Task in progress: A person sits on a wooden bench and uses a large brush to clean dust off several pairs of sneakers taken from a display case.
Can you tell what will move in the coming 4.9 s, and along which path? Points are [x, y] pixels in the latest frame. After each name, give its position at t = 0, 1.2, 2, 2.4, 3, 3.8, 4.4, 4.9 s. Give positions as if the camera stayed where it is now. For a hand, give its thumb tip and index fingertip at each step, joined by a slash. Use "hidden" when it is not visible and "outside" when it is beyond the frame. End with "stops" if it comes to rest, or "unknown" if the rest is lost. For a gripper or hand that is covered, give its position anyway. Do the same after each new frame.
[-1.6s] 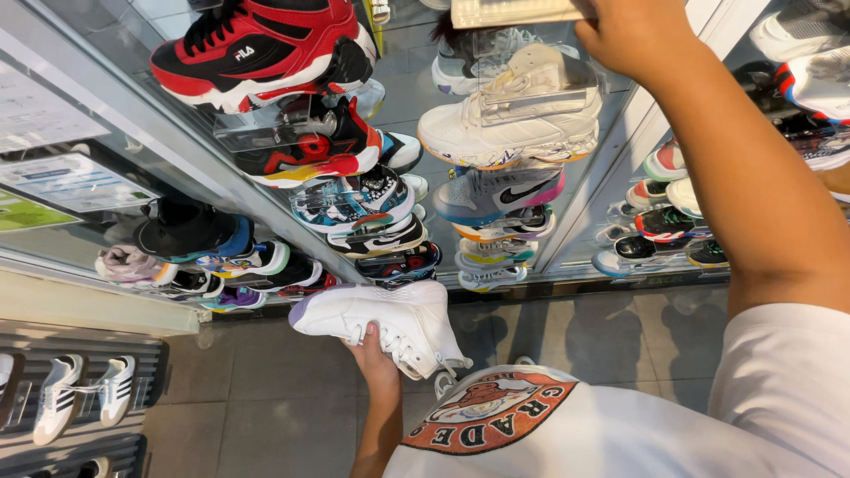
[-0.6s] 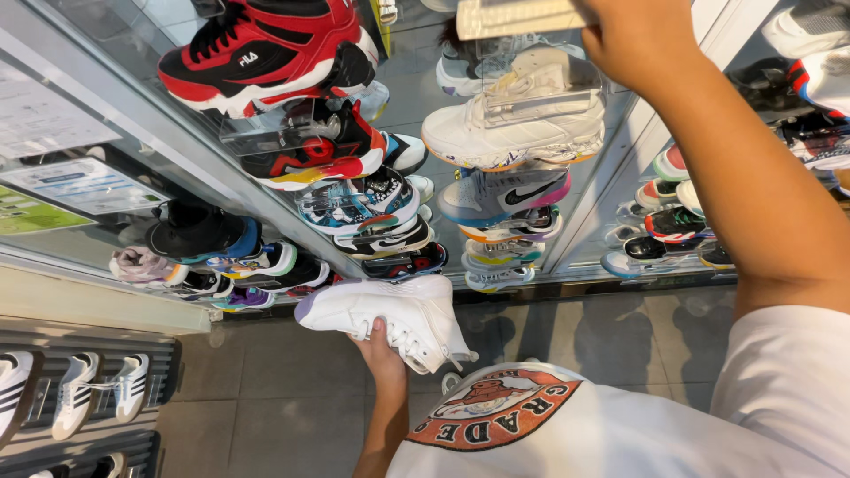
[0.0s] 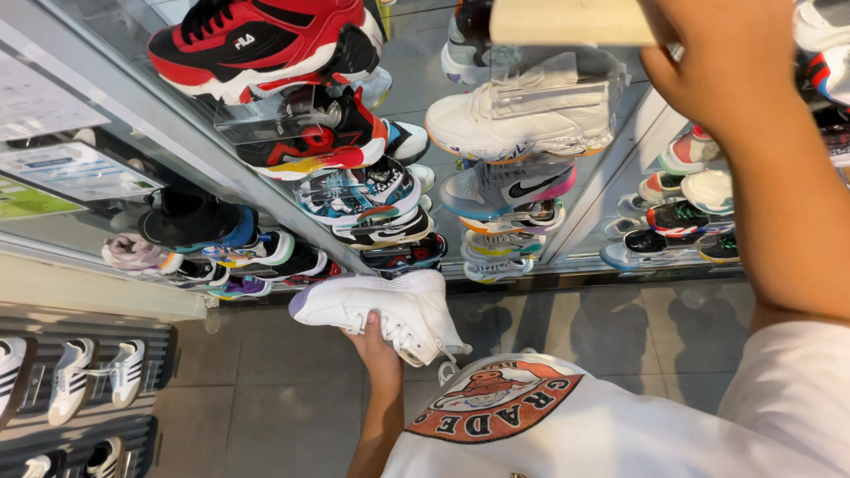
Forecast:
wooden brush with dark bristles: [578, 21] [534, 9] [556, 40] [569, 154] [561, 179] [819, 213] [845, 79] [804, 10]
white high-top sneaker with purple and blue sole: [381, 313] [390, 312] [397, 310] [397, 299] [428, 289] [689, 231] [736, 20] outside
left hand: [374, 322]/[338, 313] [383, 319]/[345, 315] [389, 316]/[351, 306] [382, 306]/[358, 291] [397, 284]/[393, 267] [521, 231]/[505, 188] [564, 49]/outside [508, 30]/[442, 5]
right hand: [658, 51]/[659, 23] [606, 30]/outside [629, 67]/[606, 26] [621, 154]/[592, 146] [599, 213]/[604, 178] [773, 227]/[715, 225] [813, 109]/[808, 79] [763, 42]/[731, 18]

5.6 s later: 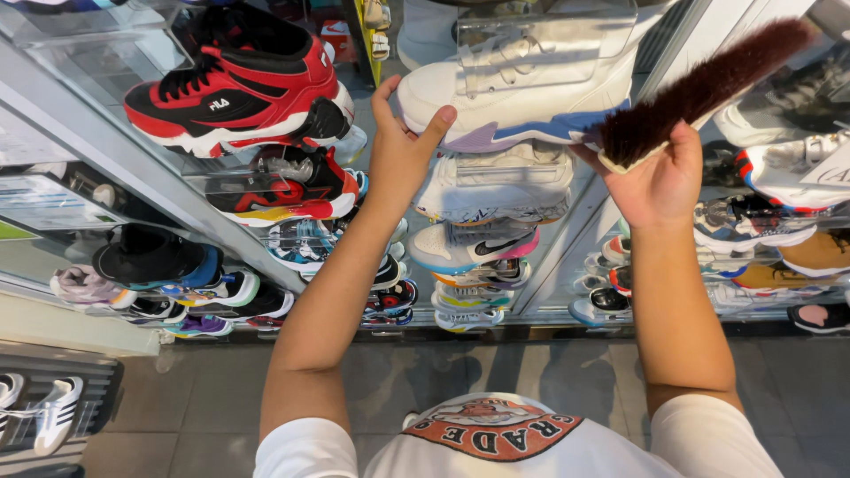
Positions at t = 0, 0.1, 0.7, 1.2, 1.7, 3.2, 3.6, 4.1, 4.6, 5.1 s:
wooden brush with dark bristles: [701, 96] [698, 97] [664, 177] [647, 186] [659, 262] [384, 340] [422, 348] [388, 339] [395, 298] [460, 341]
white high-top sneaker with purple and blue sole: [518, 86] [519, 89] [520, 132] [520, 132] [520, 132] hidden hidden hidden hidden hidden
white high-top sneaker with patterned orange sole: [494, 189] [494, 189] [487, 186] [506, 186] [538, 227] [317, 332] [287, 331] [309, 332] [339, 332] [256, 328]
left hand: [448, 119]/[400, 90] [447, 119]/[399, 90] [431, 217]/[400, 194] [449, 214]/[402, 196] [495, 254]/[463, 222] [353, 379]/[281, 339] [291, 368]/[251, 348] [305, 368]/[271, 341] [361, 372]/[305, 336] [229, 385]/[229, 339]
right hand: [673, 130]/[645, 113] [670, 131]/[643, 115] [638, 214]/[617, 209] [617, 220]/[607, 197] [624, 299]/[620, 271] [440, 382]/[417, 354] [469, 379]/[447, 356] [444, 374]/[422, 349] [443, 347]/[430, 312] [497, 378]/[482, 353]

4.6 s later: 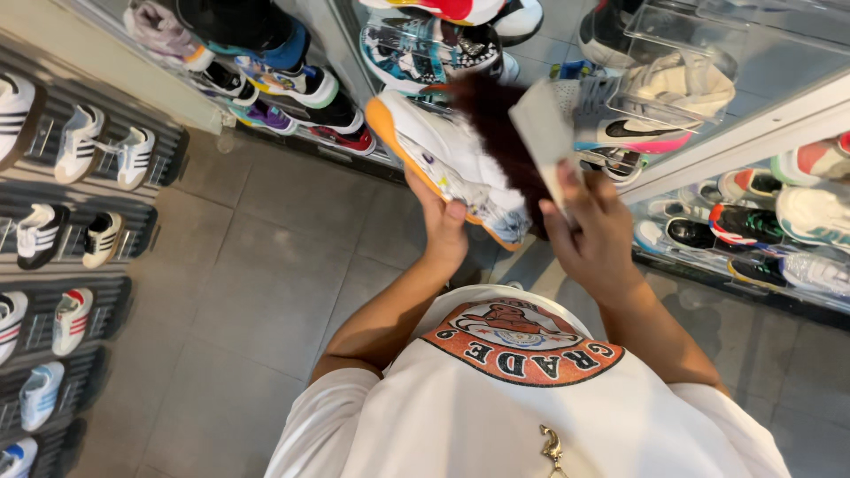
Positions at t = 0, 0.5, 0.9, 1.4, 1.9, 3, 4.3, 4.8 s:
wooden brush with dark bristles: [525, 143] [559, 217] [606, 147] [561, 222] [565, 197] [543, 205] [488, 205] [516, 141]
white high-top sneaker with patterned orange sole: [449, 162] [360, 126] [438, 149] [420, 128] [427, 107] [443, 137] [334, 132] [380, 148]
left hand: [461, 213]/[401, 154] [319, 179]/[320, 131] [395, 193]/[404, 146] [364, 173]/[378, 125] [368, 156]/[380, 103] [439, 195]/[389, 134] [324, 193]/[294, 153] [332, 196]/[341, 146]
right hand: [555, 218]/[566, 174] [582, 267]/[581, 237] [598, 225]/[636, 182] [583, 274]/[590, 242] [588, 260]/[595, 232] [580, 265]/[578, 229] [531, 256]/[516, 226] [540, 217]/[552, 173]

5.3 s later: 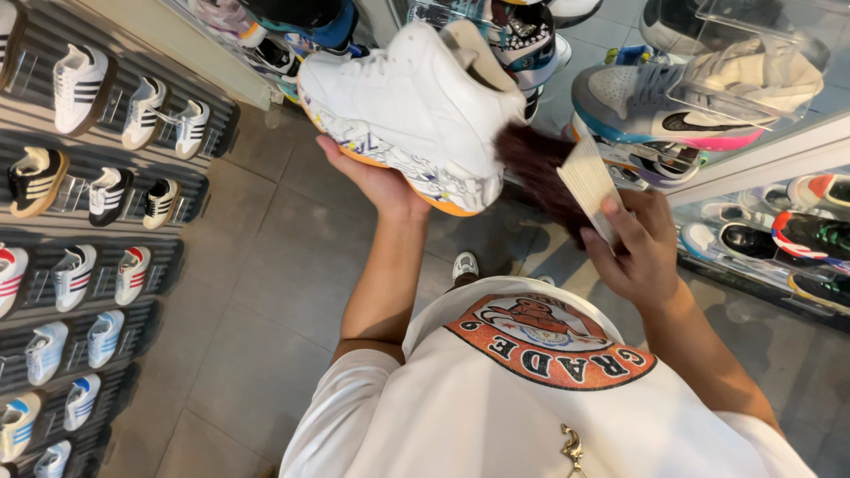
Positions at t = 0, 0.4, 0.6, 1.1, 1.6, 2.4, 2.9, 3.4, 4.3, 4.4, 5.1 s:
wooden brush with dark bristles: [568, 183] [533, 205] [554, 211] [546, 216] [529, 220] [528, 147] [542, 217] [506, 194] [563, 205] [562, 210] [510, 169]
white high-top sneaker with patterned orange sole: [409, 119] [402, 127] [394, 131] [380, 142] [408, 157] [427, 169] [366, 177] [417, 174] [384, 143] [390, 144] [413, 159]
left hand: [316, 141]/[359, 95] [325, 137]/[369, 102] [337, 140]/[389, 76] [342, 145]/[390, 75] [351, 161]/[388, 102] [379, 171]/[427, 80] [393, 152]/[435, 163] [378, 95]/[381, 74] [336, 172]/[363, 130] [343, 178]/[360, 133] [396, 194]/[387, 156]
right hand: [590, 238]/[604, 201] [570, 248]/[562, 227] [580, 259]/[587, 228] [581, 252]/[573, 225] [568, 265]/[567, 215] [546, 196]/[554, 138] [570, 247]/[554, 213] [533, 236]/[535, 192] [586, 236]/[592, 185] [586, 239]/[587, 189] [548, 210]/[534, 175]

